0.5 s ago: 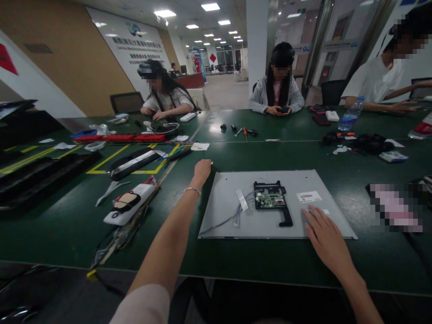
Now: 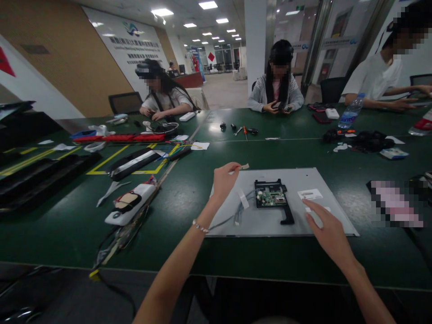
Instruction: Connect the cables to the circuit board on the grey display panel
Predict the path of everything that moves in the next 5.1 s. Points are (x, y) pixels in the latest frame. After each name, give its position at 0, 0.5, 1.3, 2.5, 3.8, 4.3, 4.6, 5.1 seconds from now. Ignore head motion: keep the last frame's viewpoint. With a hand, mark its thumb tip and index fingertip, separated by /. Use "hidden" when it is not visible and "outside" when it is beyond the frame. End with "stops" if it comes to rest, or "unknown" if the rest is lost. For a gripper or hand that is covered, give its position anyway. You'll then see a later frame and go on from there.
grey display panel: (274, 202) (274, 202) (274, 202) (274, 202) (274, 202) (274, 202) (256, 197) (225, 187)
circuit board in black bracket: (271, 196) (271, 196) (271, 196) (271, 196) (271, 196) (271, 196) (262, 189) (220, 183)
short white tape piece: (244, 167) (268, 183) hidden hidden (270, 175) stops
left hand: (238, 168)/(240, 168) (264, 186)/(268, 186) (263, 195)/(265, 193) (261, 194)/(265, 194) (263, 194)/(268, 192) (267, 197)/(272, 194) stops
right hand: (306, 216)/(302, 202) (275, 188)/(271, 185) (276, 182)/(269, 181) (276, 181)/(270, 176) (291, 178)/(285, 172) (321, 223)/(315, 202) (305, 222)/(297, 203) (261, 211)/(257, 195)

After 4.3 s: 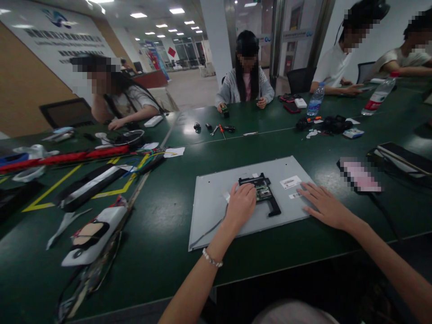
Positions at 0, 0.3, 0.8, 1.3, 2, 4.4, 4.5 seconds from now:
grey display panel: (252, 200) (242, 199) (208, 194) (199, 194) stops
circuit board in black bracket: (260, 192) (247, 189) (200, 192) (200, 192) (199, 185) (187, 179) (187, 179)
left hand: (253, 195)/(258, 191) (255, 198)/(259, 194) (253, 198)/(256, 192) (244, 194)/(247, 189) (210, 187)/(208, 181) unknown
right hand: (306, 208)/(298, 190) (292, 211)/(282, 195) (250, 210)/(243, 195) (241, 209)/(236, 194) (239, 208)/(235, 195) stops

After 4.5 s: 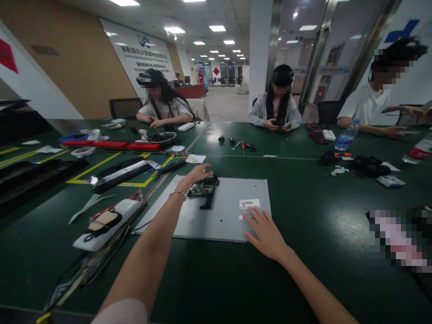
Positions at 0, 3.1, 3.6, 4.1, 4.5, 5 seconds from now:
grey display panel: (212, 207) (212, 207) (212, 207) (212, 207) (222, 217) (238, 226)
right hand: (246, 233)/(244, 216) (247, 234)/(245, 217) (249, 235)/(246, 217) (252, 238)/(250, 219) (265, 247)/(260, 227) (287, 258)/(278, 235)

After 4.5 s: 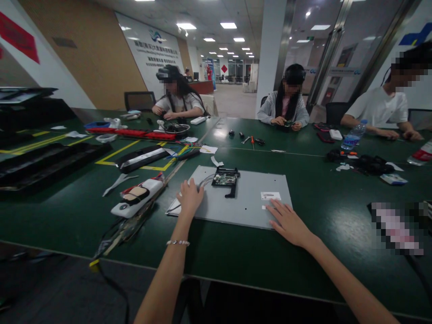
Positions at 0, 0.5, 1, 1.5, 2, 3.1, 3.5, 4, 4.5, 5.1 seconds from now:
grey display panel: (234, 196) (250, 202) (273, 210) (281, 209) stops
circuit board in black bracket: (225, 179) (225, 179) (225, 179) (225, 179) (225, 179) (272, 192) (274, 196) (276, 200) stops
grey cable bundle: (205, 181) (205, 181) (205, 181) (241, 197) (243, 186) (252, 208) stops
left hand: (202, 185)/(194, 178) (205, 189)/(201, 183) (222, 203)/(221, 193) (237, 182)/(239, 184) (237, 180)/(240, 180) (260, 209)/(262, 191) (262, 211)/(264, 193) (266, 215)/(268, 197) (253, 194)/(252, 180) (222, 164)/(223, 165)
right hand: (271, 223)/(267, 207) (291, 233)/(283, 214) (318, 229)/(310, 216) (307, 214)/(300, 202) (300, 205)/(294, 194) unknown

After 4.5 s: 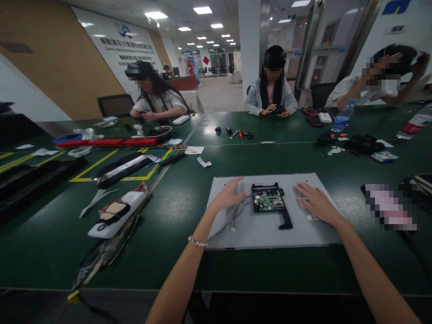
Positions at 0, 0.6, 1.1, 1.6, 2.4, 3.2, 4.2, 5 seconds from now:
long white tape strip: (202, 162) (200, 159) hidden hidden (244, 186) (241, 186) hidden (245, 196)
left hand: (244, 194)/(242, 178) (208, 166)/(209, 167) (219, 173)/(220, 176) unknown
right hand: (300, 200)/(295, 188) (300, 199)/(294, 188) (300, 199)/(294, 188) (286, 194)/(278, 184) (256, 191)/(251, 191) (273, 187)/(268, 186) (263, 187)/(257, 179) (254, 196)/(248, 196)

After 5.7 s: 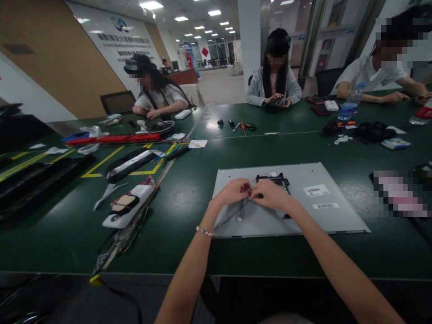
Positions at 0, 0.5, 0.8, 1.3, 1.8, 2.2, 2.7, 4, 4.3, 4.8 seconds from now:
grey display panel: (280, 199) (280, 199) (280, 199) (280, 199) (277, 199) (263, 197) (263, 197) (228, 185) stops
circuit board in black bracket: (276, 186) (276, 186) (276, 186) (276, 186) (276, 186) (276, 186) (276, 186) (222, 172) (216, 168) (215, 168)
grey cable bundle: (240, 209) (240, 209) (240, 209) (240, 209) (240, 209) (240, 209) (240, 209) (240, 209) (240, 209) (200, 164)
left hand: (246, 194)/(250, 192) (248, 196)/(249, 191) (253, 199)/(248, 189) (253, 188)/(248, 185) (235, 170)/(235, 175) (235, 174)/(236, 178) (231, 173)/(232, 177) (233, 178)/(225, 168) (228, 171)/(219, 164) (192, 178)/(195, 175)
right hand: (254, 199)/(251, 203) (250, 204)/(257, 209) (287, 195)/(278, 192) (344, 214)/(335, 199) (329, 218)/(319, 200) (313, 214)/(304, 197) (312, 214)/(305, 196) (264, 197)/(263, 184) stops

